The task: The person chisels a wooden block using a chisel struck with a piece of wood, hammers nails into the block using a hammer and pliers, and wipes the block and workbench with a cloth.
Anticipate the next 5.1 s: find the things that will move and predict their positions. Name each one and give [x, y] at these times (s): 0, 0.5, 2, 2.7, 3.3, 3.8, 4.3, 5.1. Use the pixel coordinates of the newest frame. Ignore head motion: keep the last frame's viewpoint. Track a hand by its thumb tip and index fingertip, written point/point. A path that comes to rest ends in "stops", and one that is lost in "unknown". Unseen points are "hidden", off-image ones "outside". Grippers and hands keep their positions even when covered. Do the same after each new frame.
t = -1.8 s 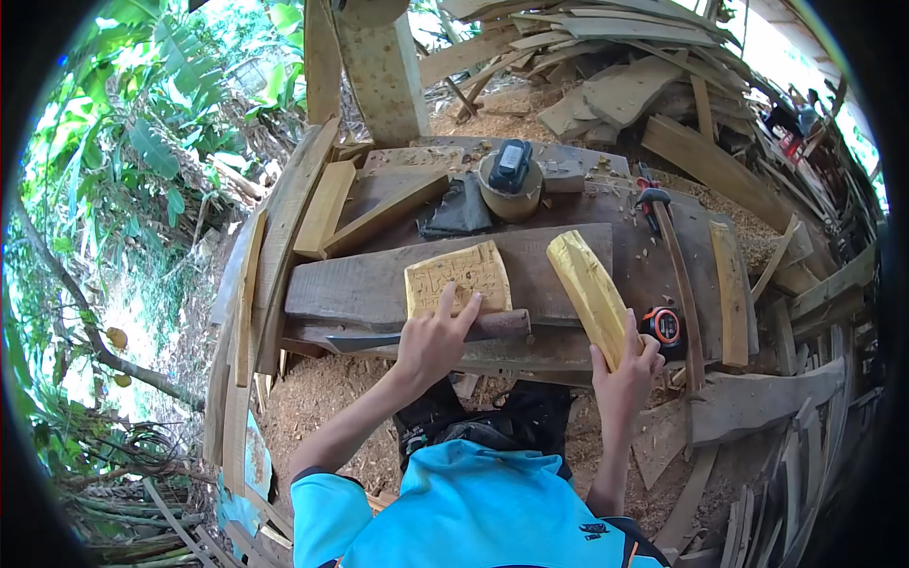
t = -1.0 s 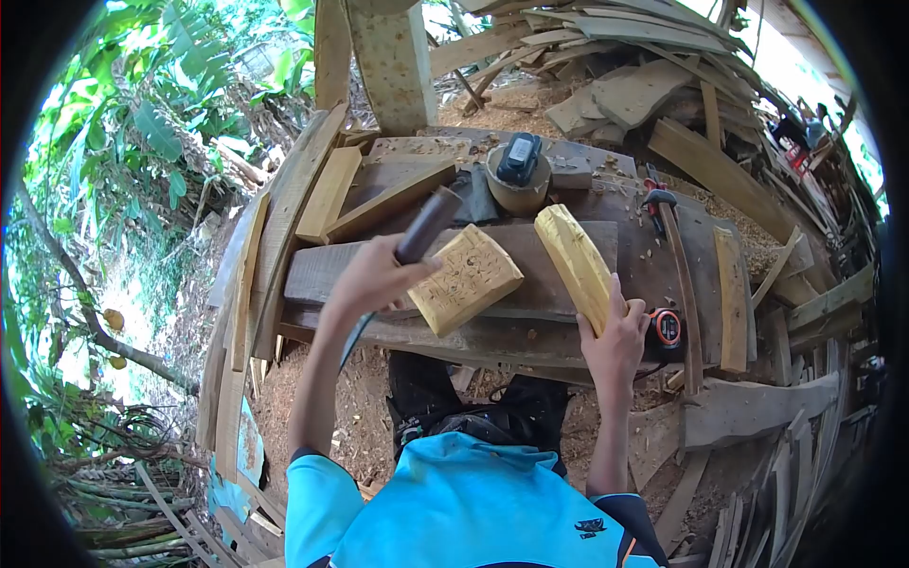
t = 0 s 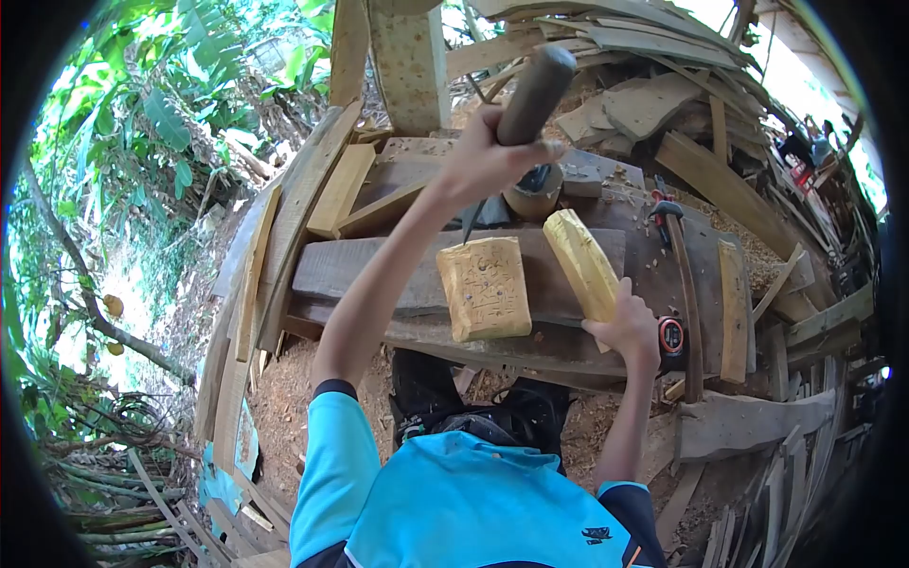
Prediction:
chisel with dark wooden handle: [508, 145] [527, 156] [628, 238] [610, 224] [562, 247] [552, 252] [532, 265] [552, 266]
long thick yellow wood piece: [584, 270] [586, 269] [692, 405] [662, 407] [816, 359] [760, 308] [651, 323] [754, 356]
small square yellow wooden block: [484, 288] [484, 288] [662, 267] stops
left hand: [553, 150]/[535, 156] [572, 162]/[554, 164] [646, 258]/[629, 253] [635, 247]/[616, 239] [583, 260]/[574, 252] [576, 260]/[572, 249] [563, 275]/[557, 264] [579, 278]/[572, 266]
right hand: [589, 322]/[620, 293] [589, 315]/[616, 287] [668, 458]/[655, 413] [634, 462]/[621, 425] [786, 385]/[779, 332] [727, 359]/[730, 315] [674, 375]/[670, 335] [738, 410]/[727, 370]

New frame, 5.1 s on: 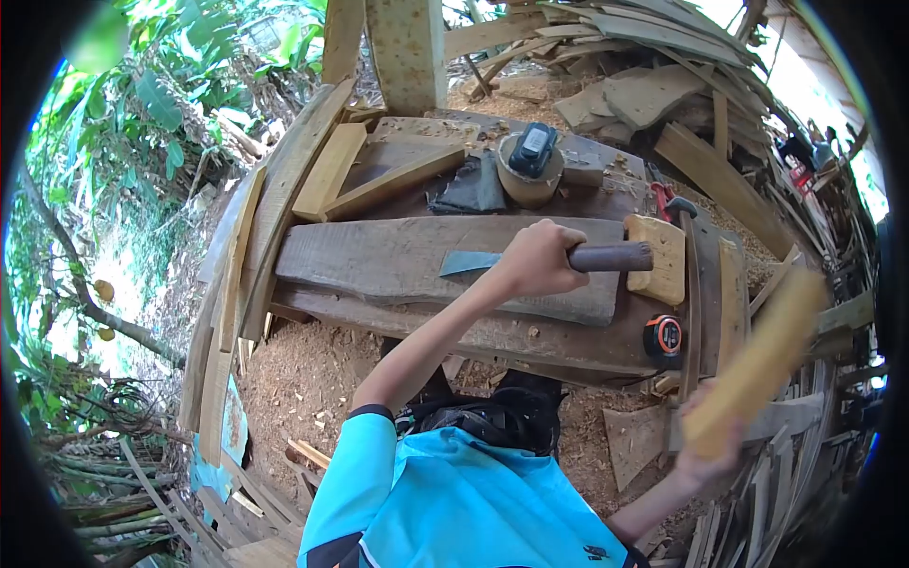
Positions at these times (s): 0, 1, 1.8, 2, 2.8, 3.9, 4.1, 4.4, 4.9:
chisel with dark wooden handle: [551, 260] [552, 261] [218, 237] [221, 239] [341, 178] [576, 257] [556, 267] [554, 256] [540, 231]
long thick yellow wood piece: [756, 366] [781, 399] [665, 348] [660, 356] [671, 377] [819, 394] [700, 344] [691, 323] [669, 367]
thin light wooden strip: [240, 257] [240, 257] [240, 257] [240, 257] [373, 151] [325, 197] stops
left hand: [579, 274]/[573, 260] [575, 275]/[571, 257] [232, 257]/[216, 247] [239, 264]/[226, 261] [370, 186]/[348, 168] [595, 275]/[603, 249] [577, 279]/[588, 256] [569, 272]/[577, 247] [580, 246]/[575, 219]
right hand: [736, 421]/[726, 378] [767, 410]/[762, 371] [648, 389]/[662, 360] [645, 393]/[658, 366] [637, 436]/[635, 388] [762, 403]/[779, 350] [698, 422]/[708, 357] [690, 404]/[698, 345] [647, 431]/[651, 374]

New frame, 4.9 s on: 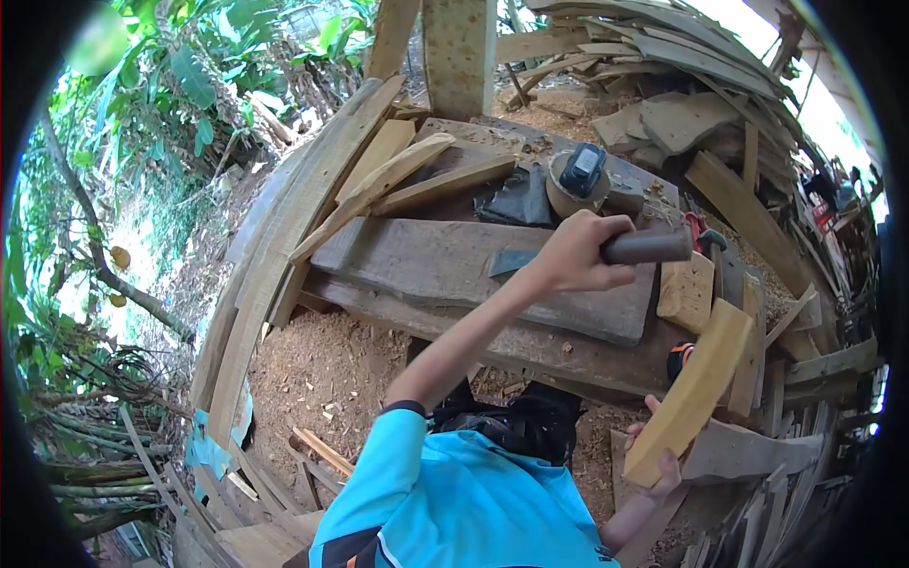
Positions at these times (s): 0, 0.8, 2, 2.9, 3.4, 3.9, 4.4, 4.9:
chisel with dark wooden handle: [594, 253] [579, 316] [555, 322] [572, 320] [459, 296] [329, 317] [326, 318] [341, 335]
long thick yellow wood piece: [693, 393] [739, 416] [689, 433] [666, 385] [756, 449] [647, 273] [657, 278] [677, 285]
wide dark brown plank: [476, 270] [476, 270] [476, 270] [476, 270] [476, 270] [476, 270] [476, 270] [512, 282]
left hand: [630, 271]/[627, 245] [596, 335]/[605, 307] [590, 340]/[597, 329] [608, 339]/[602, 321] [485, 300]/[474, 290] [334, 282]/[325, 261] [338, 301]/[332, 297] [362, 313]/[352, 298]
right hand: [669, 452]/[675, 398] [694, 486]/[716, 414] [649, 487]/[653, 440] [668, 476]/[646, 434] [736, 473]/[734, 425] [631, 321]/[648, 281] [655, 313]/[660, 294] [667, 318]/[683, 292]

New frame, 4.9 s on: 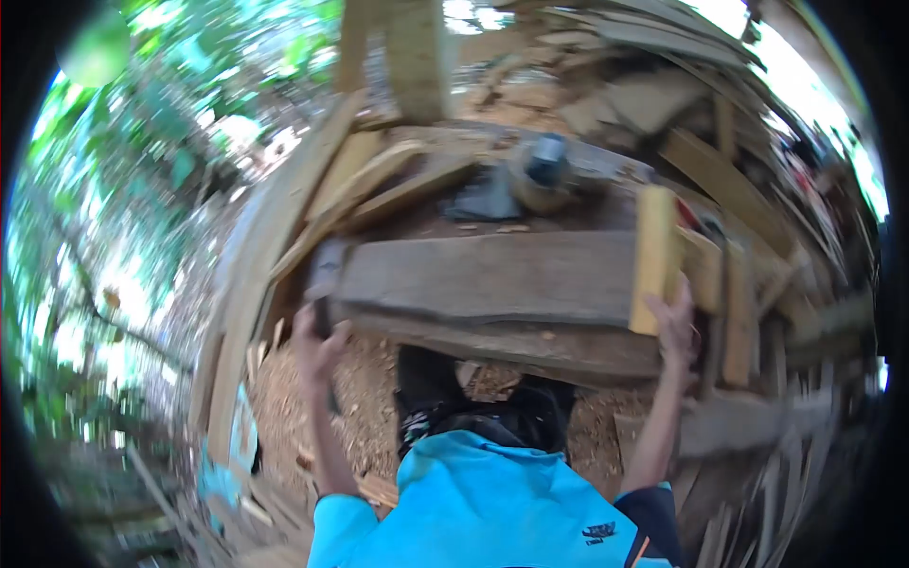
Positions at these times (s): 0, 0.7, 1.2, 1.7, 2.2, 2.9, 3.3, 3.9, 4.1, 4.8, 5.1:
chisel with dark wooden handle: [325, 348] [636, 215] [640, 223] [655, 239] [647, 221] [632, 205] [654, 212] [644, 216] [648, 219] [654, 227] [653, 236]
long thick yellow wood piece: [655, 260] [772, 318] [749, 272] hidden [791, 363] [700, 356] [719, 369] [710, 375] [698, 372] hidden [760, 265]
wide dark brown plank: [490, 278] [509, 278] stops
left hand: [343, 325]/[333, 311] [662, 232]/[647, 230] [668, 241]/[646, 238] [674, 254]/[661, 244] [666, 235]/[650, 231] [657, 224]/[645, 215] [680, 237]/[666, 231] [670, 239]/[653, 233] [675, 242]/[656, 238] [678, 253]/[660, 244] [677, 256]/[669, 244]
right hand: [648, 294]/[662, 266] [716, 377]/[752, 315] [795, 336]/[799, 263] unknown

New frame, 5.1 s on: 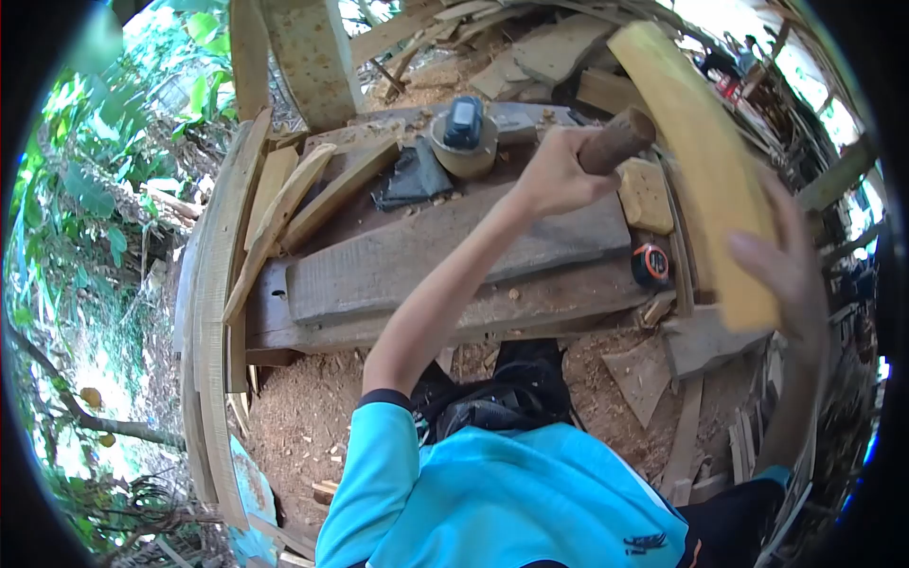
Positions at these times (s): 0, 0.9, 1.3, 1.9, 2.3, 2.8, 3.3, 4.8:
chisel with dark wooden handle: [589, 163] [559, 145] [559, 307] [492, 171] [571, 158] [583, 159] [572, 148] hidden
long thick yellow wood piece: [707, 163] [691, 205] [686, 346] [639, 331] [654, 281] [687, 174] [608, 215] [582, 209]
left hand: [620, 176]/[608, 167] [589, 161]/[583, 151] [585, 372]/[588, 354] [539, 177]/[516, 176] [601, 182]/[585, 175] [605, 185]/[595, 178] [606, 165]/[588, 161] unknown
right hand: [738, 283]/[754, 204] [720, 271]/[730, 207] [677, 387]/[698, 353] [632, 377]/[651, 336] [660, 342]/[695, 266] [736, 263]/[766, 166] [606, 247]/[633, 205] unknown

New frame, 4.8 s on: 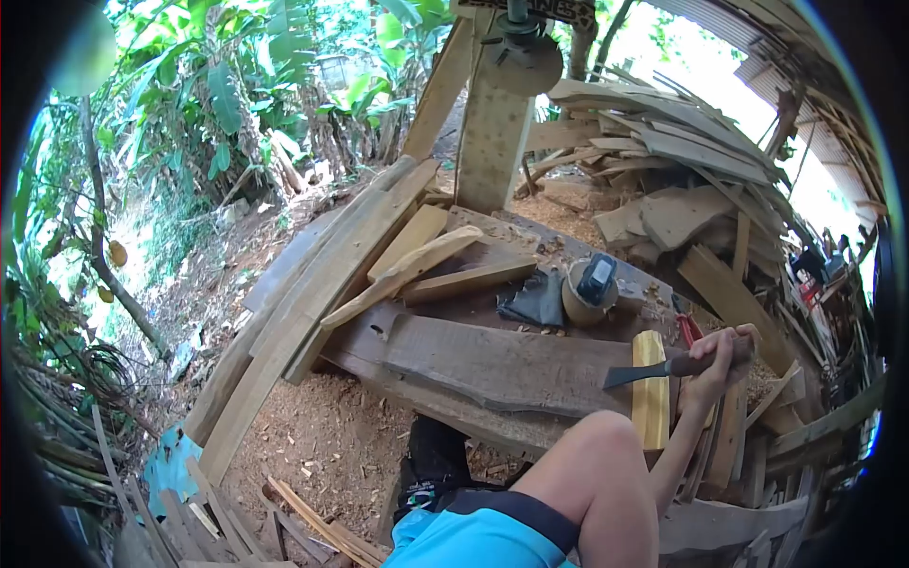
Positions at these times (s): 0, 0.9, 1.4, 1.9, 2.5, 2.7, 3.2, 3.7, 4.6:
chisel with dark wooden handle: hidden [680, 412] [675, 420] [661, 452] [647, 455] [602, 445] [609, 459] [627, 429] [640, 303]
long thick yellow wood piece: [650, 392] [650, 392] [650, 392] [650, 392] [650, 392] [650, 392] [650, 392] [650, 392] [671, 390]

